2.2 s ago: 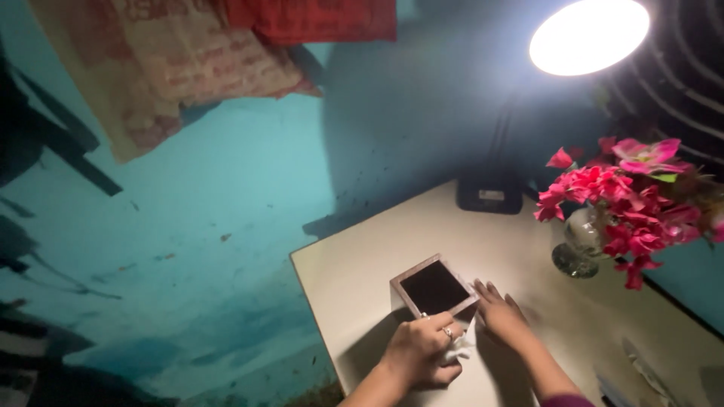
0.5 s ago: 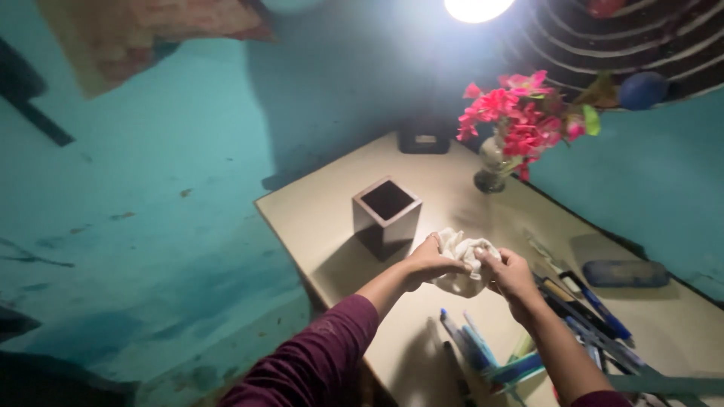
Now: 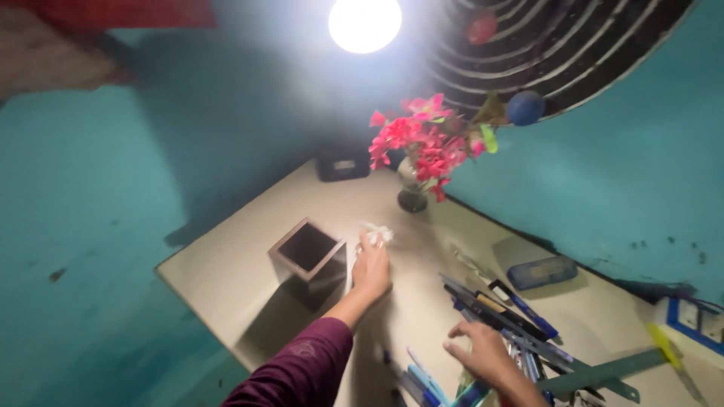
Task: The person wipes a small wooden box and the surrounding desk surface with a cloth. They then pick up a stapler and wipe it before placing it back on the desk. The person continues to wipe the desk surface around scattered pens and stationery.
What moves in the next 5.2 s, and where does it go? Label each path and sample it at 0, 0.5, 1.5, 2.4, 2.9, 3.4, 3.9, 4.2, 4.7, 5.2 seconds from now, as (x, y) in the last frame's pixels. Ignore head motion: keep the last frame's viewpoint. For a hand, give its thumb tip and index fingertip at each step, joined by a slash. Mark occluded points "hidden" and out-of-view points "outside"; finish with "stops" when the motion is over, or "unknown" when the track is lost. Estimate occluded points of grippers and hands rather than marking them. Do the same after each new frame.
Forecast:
crumpled white tissue: (376, 235) (356, 249) stops
beige cleaning cloth: hidden outside (604, 389) (541, 289) (460, 254) (473, 245) (424, 273) (450, 249) (467, 226) (455, 305)
slim white pen-like stick: hidden hidden (463, 352) (470, 261) (460, 222) (445, 237) (459, 229) (459, 232) (460, 235) (476, 251)
left hand: (384, 275)/(379, 235) (457, 353)/(468, 332) outside/(494, 397) (457, 260)/(455, 263) (444, 258)/(449, 242) (453, 242)/(449, 242) (450, 247)/(446, 255) (452, 281)/(447, 272) (459, 261)/(460, 243) (454, 222)/(463, 230)
right hand: (451, 346)/(455, 335) outside (680, 367)/(645, 354) (634, 318)/(614, 280) (495, 239)/(480, 232) (456, 242)/(456, 241) (464, 217)/(456, 227) (460, 219)/(463, 226) (460, 237)/(455, 229) (452, 241)/(453, 245)

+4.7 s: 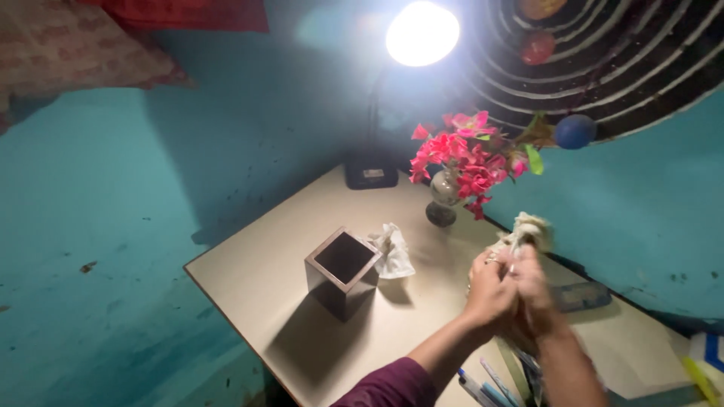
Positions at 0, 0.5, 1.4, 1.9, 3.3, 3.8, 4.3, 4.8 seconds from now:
beige cleaning cloth: (524, 237) (510, 319) (535, 300) (505, 329) (502, 353) (498, 353) (513, 359) (540, 387)
slim white pen-like stick: (516, 246) (531, 264) (559, 235) (520, 238) (519, 238) (514, 261) (504, 280) (480, 270)
left hand: (513, 274)/(514, 254) (510, 233)/(517, 241) (556, 244)/(563, 240) (524, 239)/(520, 247) (507, 236)/(550, 266) (502, 262)/(532, 291) (499, 263)/(506, 274) (453, 217)/(467, 227)
right hand: (516, 248)/(510, 240) (513, 253)/(511, 257) (551, 267)/(562, 254) (508, 272)/(507, 286) (537, 272)/(518, 266) (518, 289)/(511, 307) (501, 305)/(509, 311) (515, 335)/(526, 351)

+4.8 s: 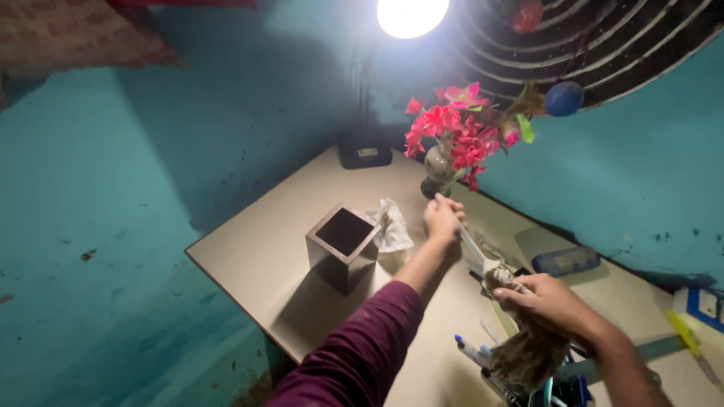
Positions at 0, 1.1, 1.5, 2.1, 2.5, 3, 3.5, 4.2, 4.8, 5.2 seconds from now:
beige cleaning cloth: (523, 339) (576, 289) (486, 327) (466, 287) (500, 305) (544, 350) (599, 337) (599, 302) (499, 259) (511, 234)
slim white pen-like stick: (467, 240) (412, 309) (423, 272) (425, 276) (426, 278) stops
blue glasses case: (565, 262) (565, 262) (565, 262) (565, 262) (565, 262) (565, 262) (555, 271) (569, 254) (493, 255) (530, 276)
left hand: (442, 193)/(455, 202) (438, 272)/(428, 264) (427, 277)/(420, 257) (412, 282)/(408, 260) (448, 272)/(449, 259) (477, 327)/(488, 307) (540, 292)/(533, 255) (580, 268)/(552, 245) (483, 229)/(515, 237) (519, 257)/(516, 239)
right hand: (500, 295)/(510, 309) (564, 262)/(562, 269) (472, 358)/(492, 307) (469, 296)/(494, 261) (510, 330)/(527, 289) (571, 343)/(566, 326) (605, 326)/(613, 333) (628, 265)/(625, 260) (499, 256)/(508, 247) (531, 220)/(523, 218)

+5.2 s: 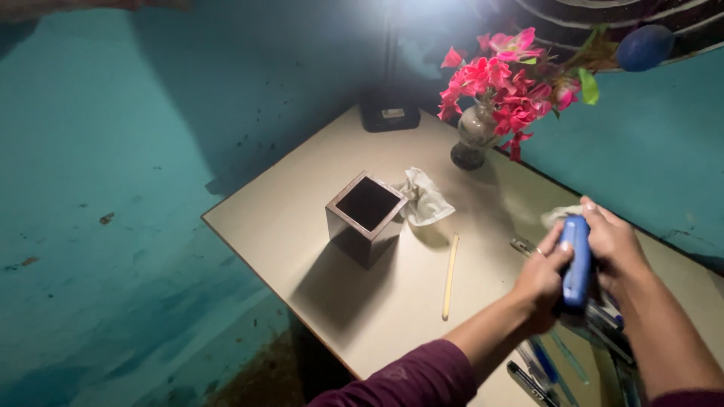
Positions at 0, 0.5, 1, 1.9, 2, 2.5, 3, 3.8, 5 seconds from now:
beige cleaning cloth: (560, 218) (536, 312) (606, 254) (537, 200) (536, 195) (544, 228) (566, 197) (491, 294) (550, 206)
blue glasses case: (575, 262) (557, 254) (538, 246) (554, 251) (549, 249) (526, 230) (570, 228) (498, 234) (525, 286)
left hand: (567, 246)/(564, 223) (558, 212)/(569, 193) (517, 222)/(535, 200) (544, 225)/(553, 215) (537, 217)/(547, 210) (523, 207)/(527, 211) (552, 185)/(580, 184) (495, 203)/(491, 202) (546, 218)/(548, 226)
right hand: (589, 204)/(577, 199) (557, 213)/(559, 193) (654, 212)/(637, 212) (549, 185)/(551, 186) (544, 195)/(560, 185) (538, 240)/(542, 222) (562, 219)/(584, 186) (522, 299)/(513, 265) (548, 208)/(557, 185)

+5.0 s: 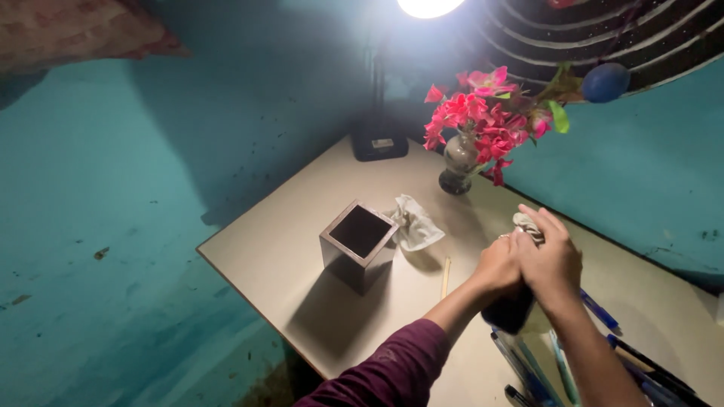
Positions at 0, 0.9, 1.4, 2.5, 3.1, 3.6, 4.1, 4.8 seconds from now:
beige cleaning cloth: (527, 226) (512, 312) (476, 227) (522, 235) (489, 245) (495, 260) (566, 213) (525, 221)
blue glasses case: (511, 303) (486, 255) (478, 235) (499, 267) (486, 263) (481, 282) (468, 265) (531, 302)
left hand: (524, 237)/(528, 244) (470, 222)/(494, 239) (472, 215)/(492, 222) (475, 225)/(518, 246) (476, 228)/(498, 237) (472, 239)/(500, 247) (444, 227)/(486, 249) (523, 240)/(546, 255)
right hand: (526, 228)/(532, 206) (528, 276)/(512, 283) (490, 254)/(496, 229) (534, 246)/(528, 234) (500, 277)/(503, 259) (507, 252)/(513, 238) (634, 173)/(639, 141) (518, 222)/(529, 212)

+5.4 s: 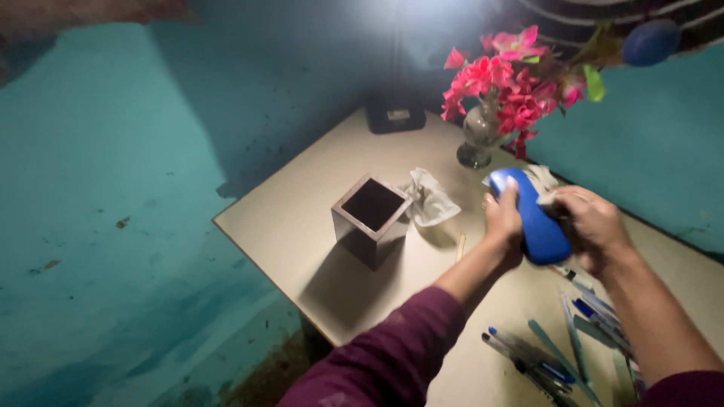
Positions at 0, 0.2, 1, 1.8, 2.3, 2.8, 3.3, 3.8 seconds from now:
beige cleaning cloth: (545, 190) (548, 204) (560, 244) (594, 279) (620, 241) (625, 302) outside outside
blue glasses case: (529, 215) (515, 204) (469, 176) (464, 204) stops
white marker pen: hidden hidden (521, 251) (552, 257) (563, 208) (511, 239) (472, 288) (472, 288)
left hand: (508, 181)/(507, 185) (491, 170)/(476, 185) (479, 185)/(447, 152) (537, 265)/(546, 256) (540, 222)/(539, 233) (489, 256)/(484, 253) (630, 338)/(615, 337) outside
right hand: (559, 193)/(550, 194) (549, 210)/(543, 194) (546, 232)/(556, 219) (609, 260)/(601, 262) (645, 245)/(643, 233) (664, 295)/(652, 291) outside outside

